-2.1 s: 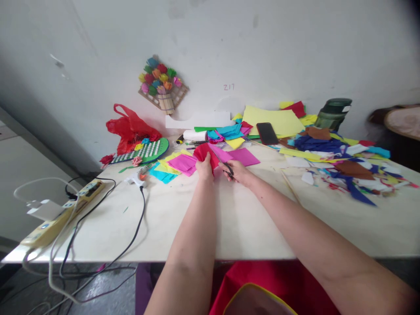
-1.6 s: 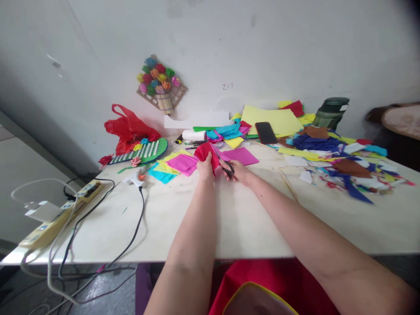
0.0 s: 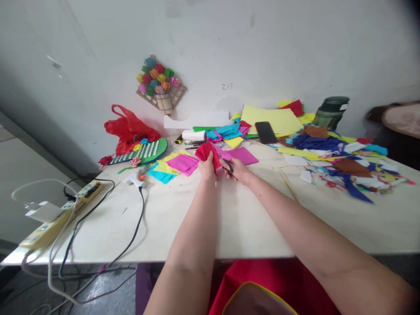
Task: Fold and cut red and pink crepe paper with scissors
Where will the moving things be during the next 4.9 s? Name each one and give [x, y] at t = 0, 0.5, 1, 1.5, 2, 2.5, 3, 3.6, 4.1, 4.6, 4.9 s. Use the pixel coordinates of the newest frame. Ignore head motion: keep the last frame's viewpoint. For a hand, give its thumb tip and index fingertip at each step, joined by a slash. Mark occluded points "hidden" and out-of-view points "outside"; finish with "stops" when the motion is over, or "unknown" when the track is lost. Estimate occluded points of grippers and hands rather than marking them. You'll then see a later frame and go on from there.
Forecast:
red and pink crepe paper stack: [208, 155] [209, 154] [207, 155] [199, 155] [199, 155] [202, 155] [208, 155] [213, 156] [213, 161] stops
black-handled scissors: [226, 167] [227, 167] [227, 167] [249, 159] [246, 155] [238, 163] [249, 165] stops
left hand: [212, 152]/[212, 154] [214, 152]/[213, 153] [210, 151]/[209, 153] [203, 152]/[202, 154] [202, 153]/[200, 154] [206, 152]/[205, 154] [212, 152]/[210, 154] [216, 154]/[215, 155] [212, 155]/[210, 155] stops
right hand: [219, 161]/[224, 168] [222, 159]/[225, 170] [224, 160]/[225, 169] [246, 155]/[241, 163] [240, 155]/[241, 159] [238, 166]/[243, 164] [219, 161]/[224, 172] [222, 163]/[224, 168] [221, 166]/[224, 171] stops

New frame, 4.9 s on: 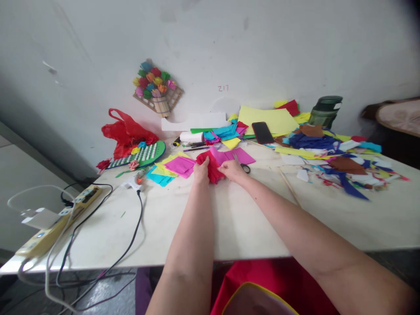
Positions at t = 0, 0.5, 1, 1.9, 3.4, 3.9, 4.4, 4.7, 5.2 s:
black-handled scissors: [243, 165] [236, 165] [237, 164] [232, 157] [229, 169] [225, 170] [223, 170] stops
right hand: [218, 167]/[221, 174] [238, 166]/[240, 162] [238, 165]/[241, 160] [232, 154]/[231, 159] [226, 164]/[226, 172] [219, 165]/[225, 171] [216, 163]/[222, 170] stops

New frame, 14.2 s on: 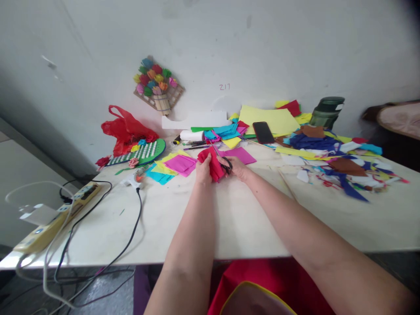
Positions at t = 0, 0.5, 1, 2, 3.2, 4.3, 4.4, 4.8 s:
red and pink crepe paper stack: [213, 163] [213, 163] [212, 163] [213, 163] [212, 163] [216, 163] [216, 163] [220, 157]
black-handled scissors: [224, 164] [224, 164] [225, 164] [226, 162] [231, 152] [253, 162] stops
right hand: [217, 159]/[220, 166] [216, 160]/[221, 166] [216, 160]/[221, 166] [219, 156]/[223, 164] [227, 154]/[231, 154] [220, 160]/[224, 167] [220, 162]/[225, 168] [233, 153]/[233, 158]

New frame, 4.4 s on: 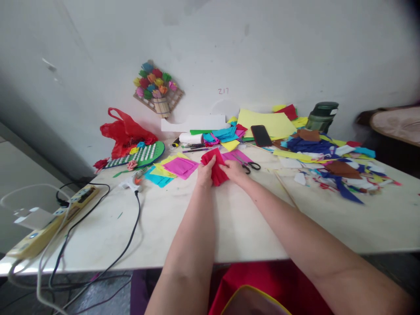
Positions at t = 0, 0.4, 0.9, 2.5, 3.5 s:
red and pink crepe paper stack: [215, 165] [220, 159] [219, 158] [223, 158] [224, 157]
left hand: [216, 157]/[215, 156] [216, 158]/[215, 158] [207, 154]/[210, 158] [216, 162]/[212, 156] [212, 154]/[218, 157]
right hand: [219, 165]/[224, 170] [232, 155]/[232, 161] [232, 155]/[232, 160] [233, 153]/[234, 158] [235, 154]/[236, 145]

